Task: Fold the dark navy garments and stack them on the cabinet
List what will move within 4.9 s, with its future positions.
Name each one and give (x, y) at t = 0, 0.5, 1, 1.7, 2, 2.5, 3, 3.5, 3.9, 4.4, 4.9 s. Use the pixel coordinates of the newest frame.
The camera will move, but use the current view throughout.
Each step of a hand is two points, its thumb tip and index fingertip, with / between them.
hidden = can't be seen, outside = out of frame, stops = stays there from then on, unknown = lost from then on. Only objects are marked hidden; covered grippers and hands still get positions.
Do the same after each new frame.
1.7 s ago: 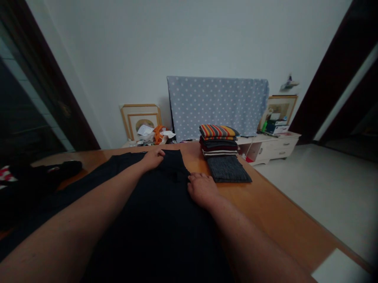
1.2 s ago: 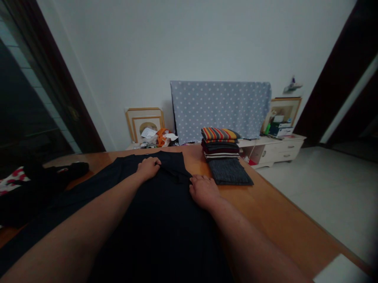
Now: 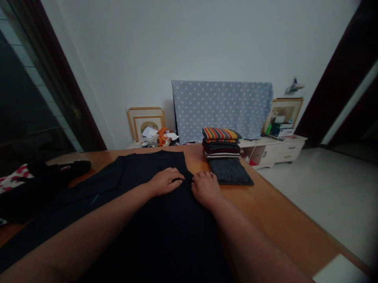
dark navy shirt: (149, 208) (148, 210) (150, 210) (151, 210) (151, 211) (138, 235) (116, 229) (127, 236) stops
left hand: (182, 182)/(186, 182) (183, 173)/(188, 171) (183, 175)/(188, 168) (184, 176)/(188, 168) (185, 176)/(187, 168) (163, 209)/(165, 194) outside/(138, 251) outside/(140, 245) outside/(122, 257) outside outside
right hand: (193, 183)/(193, 180) (192, 184)/(192, 183) (196, 182)/(193, 181) (192, 183)/(190, 176) (194, 184)/(193, 182) (196, 178)/(198, 180) (193, 181)/(190, 176) (260, 235)/(252, 220) outside outside outside

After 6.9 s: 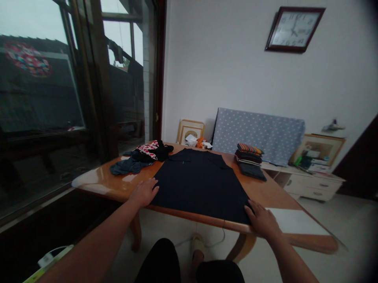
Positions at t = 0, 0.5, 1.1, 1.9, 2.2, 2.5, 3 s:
left hand: (158, 187)/(158, 181) (158, 187)/(157, 181) (158, 187)/(157, 181) (147, 177)/(150, 174) (149, 178)/(150, 174) (155, 187)/(155, 182) (155, 186)/(155, 183)
right hand: (249, 210)/(248, 202) (249, 209)/(248, 202) (249, 209)/(249, 202) (250, 218)/(246, 208) (251, 222)/(246, 211) (251, 219)/(246, 209) (249, 211)/(247, 204)

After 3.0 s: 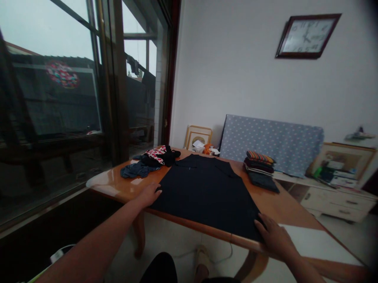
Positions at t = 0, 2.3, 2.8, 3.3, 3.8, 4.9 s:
dark navy shirt: (205, 189) (209, 192) (208, 190) (205, 198) stops
left hand: (161, 191)/(162, 187) (198, 157)/(196, 156) (197, 157)/(196, 156) (190, 166)/(191, 165) (181, 186)/(182, 184) (176, 199)/(181, 197)

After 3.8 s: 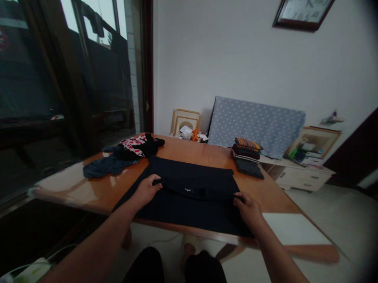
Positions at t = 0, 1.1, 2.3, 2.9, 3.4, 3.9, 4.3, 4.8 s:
dark navy shirt: (189, 193) (187, 194) (186, 193) (182, 191) (186, 186) stops
left hand: (161, 185)/(162, 182) (153, 203)/(160, 200) (171, 193)/(171, 194) (226, 200)/(227, 201) (229, 192)/(232, 189) (234, 185)/(230, 183) (224, 181)/(224, 179) (223, 179)/(222, 176)
right hand: (236, 199)/(234, 196) (232, 218)/(227, 212) (242, 212)/(244, 205) (252, 214)/(247, 207) (245, 199)/(246, 204) (234, 194)/(235, 198) (242, 183)/(242, 184) (233, 176)/(232, 172)

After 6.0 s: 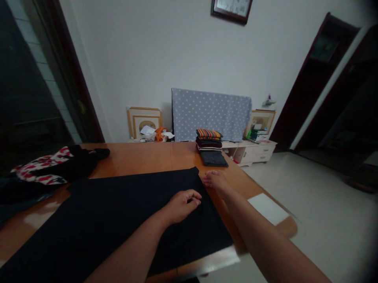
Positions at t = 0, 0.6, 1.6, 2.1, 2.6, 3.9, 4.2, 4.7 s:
dark navy shirt: (130, 212) (121, 221) (148, 217) (147, 217) (146, 216) (150, 214) stops
left hand: (199, 203)/(202, 200) (203, 214)/(207, 211) (28, 236)/(45, 228) unknown
right hand: (206, 173)/(206, 175) (215, 210)/(213, 211) (197, 218)/(198, 213) (158, 216)/(163, 220) stops

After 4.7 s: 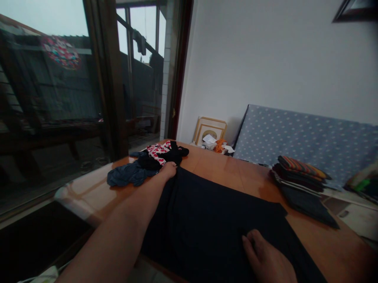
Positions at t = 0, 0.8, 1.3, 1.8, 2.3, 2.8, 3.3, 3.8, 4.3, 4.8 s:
dark navy shirt: (220, 224) (218, 225) (218, 226) (216, 225) (219, 229) (224, 232) stops
left hand: (179, 169)/(177, 170) (176, 173)/(176, 171) (174, 174)/(175, 167) (175, 176)/(179, 172) (177, 177)/(180, 175) (180, 200)/(182, 196) (175, 215)/(179, 210) (178, 242)/(181, 224) (179, 276)/(190, 263) (182, 272)/(180, 274)
right hand: (246, 239)/(249, 250) (247, 241)/(250, 250) (247, 239)/(250, 248) (246, 238)/(250, 249) (247, 239)/(250, 247) (247, 240)/(251, 248) (251, 252)/(252, 251) outside outside outside

